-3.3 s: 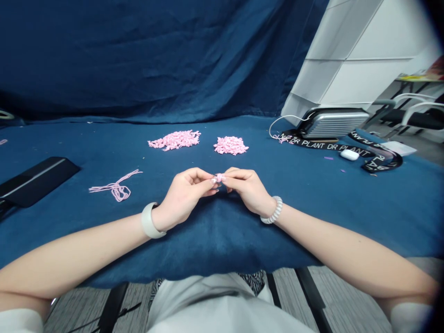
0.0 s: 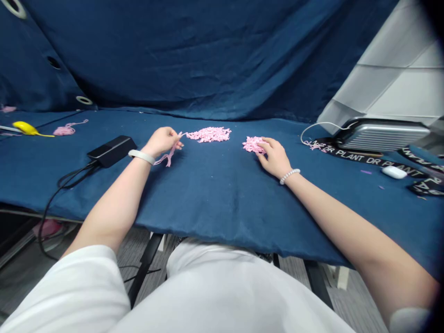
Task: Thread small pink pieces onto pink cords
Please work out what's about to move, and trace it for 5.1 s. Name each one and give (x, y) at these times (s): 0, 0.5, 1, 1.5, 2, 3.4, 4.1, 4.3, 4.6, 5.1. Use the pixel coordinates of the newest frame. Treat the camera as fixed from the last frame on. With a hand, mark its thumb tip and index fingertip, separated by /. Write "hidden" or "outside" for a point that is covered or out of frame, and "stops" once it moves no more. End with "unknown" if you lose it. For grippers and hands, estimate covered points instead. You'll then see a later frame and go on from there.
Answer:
bunch of pink cords: (171, 154) (151, 164) (164, 165) (201, 163) (185, 150) (172, 159) stops
single pink cord: hidden hidden hidden hidden (210, 150) (248, 162) (248, 162) (251, 159) stops
left hand: (182, 140)/(178, 140) (207, 142)/(207, 143) (218, 151)/(218, 153) (213, 150)/(213, 151) (186, 126)/(185, 129) (226, 129)/(229, 143) (229, 147)/(229, 156) (227, 146)/(227, 156) stops
right hand: (256, 154)/(254, 145) (199, 152)/(199, 160) (209, 154)/(209, 156) (213, 145)/(210, 152) (244, 136)/(236, 141) (259, 161)/(253, 167) (271, 161)/(263, 166) (276, 157)/(269, 163) (274, 157)/(269, 162) (277, 154)/(271, 159)

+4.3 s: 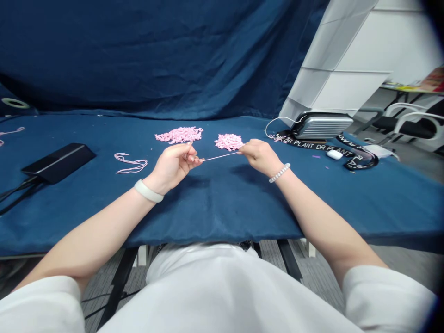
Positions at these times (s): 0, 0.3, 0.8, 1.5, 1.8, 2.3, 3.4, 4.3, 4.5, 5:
single pink cord: (219, 156) (218, 157) (216, 155) (198, 153) (201, 175) (206, 186) (213, 186) stops
left hand: (192, 145)/(192, 155) (192, 147)/(192, 156) (191, 145)/(190, 155) (171, 132)/(168, 130) (189, 145)/(187, 141) (215, 171)/(212, 171) (214, 171)/(212, 173) (217, 174)/(215, 176) stops
right hand: (242, 151)/(237, 158) (240, 152)/(237, 158) (243, 149)/(239, 154) (224, 165)/(217, 165) (218, 165)/(215, 162) (222, 162)/(221, 162) (218, 168)/(219, 165) (216, 169)/(218, 164) stops

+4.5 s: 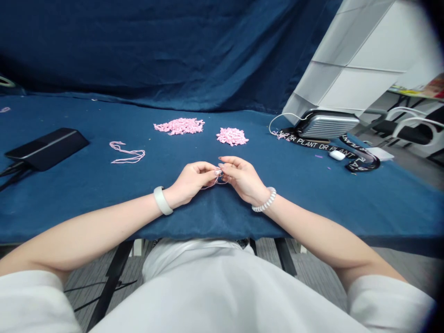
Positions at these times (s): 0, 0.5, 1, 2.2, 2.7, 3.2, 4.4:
single pink cord: (216, 181) (213, 181) (214, 181) (218, 182) (219, 183) (225, 195) (223, 189)
left hand: (222, 172)/(219, 174) (221, 172)/(219, 173) (220, 172)/(219, 173) (223, 172)/(217, 179) (223, 172)/(217, 179) (231, 190)/(224, 197) (222, 185)/(219, 189)

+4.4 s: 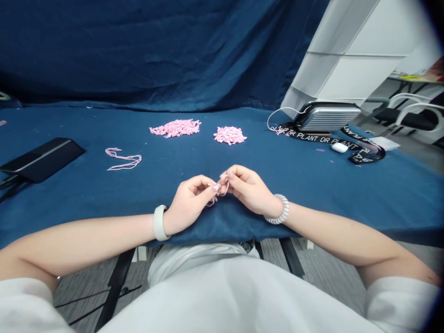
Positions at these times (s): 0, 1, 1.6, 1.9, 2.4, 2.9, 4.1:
single pink cord: (221, 192) (218, 200) (220, 201) (221, 201) (226, 203) (226, 204) (223, 201)
left hand: (219, 187)/(217, 192) (222, 191)/(221, 194) (223, 192)/(222, 196) (224, 193)/(221, 197) (226, 199)/(222, 207) (227, 196)/(223, 200) (224, 190)/(216, 198)
right hand: (229, 174)/(227, 182) (221, 187)/(233, 195) (215, 190)/(234, 193) (213, 188)/(219, 188) (221, 193)/(210, 193) (219, 191)/(220, 195) (220, 181)/(224, 187)

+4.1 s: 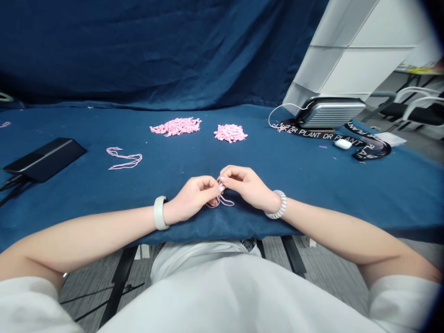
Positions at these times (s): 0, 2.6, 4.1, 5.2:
single pink cord: (223, 199) (220, 194) (220, 199) (235, 170)
right hand: (219, 180)/(224, 185) (233, 170)/(231, 136) (215, 182)/(215, 185) (251, 134)/(250, 146)

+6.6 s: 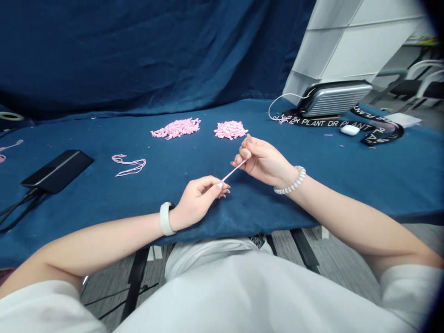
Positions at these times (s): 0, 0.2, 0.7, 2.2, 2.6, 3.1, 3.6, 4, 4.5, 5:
single pink cord: (234, 170) (232, 174) (235, 165) (230, 161) (226, 176) (224, 180) (224, 188) (221, 188) (221, 186) (227, 187)
left hand: (223, 184)/(228, 190) (222, 186)/(228, 192) (223, 179)/(220, 175) (211, 163)/(209, 170) (211, 163)/(208, 176) (214, 162)/(212, 172) (215, 163)/(212, 175) (215, 163)/(210, 175) stops
right hand: (243, 140)/(247, 149) (239, 146)/(244, 154) (256, 125)/(258, 140) (258, 132)/(259, 142) (242, 150)/(244, 158) (233, 167)/(237, 173) (231, 173)/(233, 178) (231, 179)/(233, 183) (230, 180)/(231, 185) (233, 176)/(235, 179)

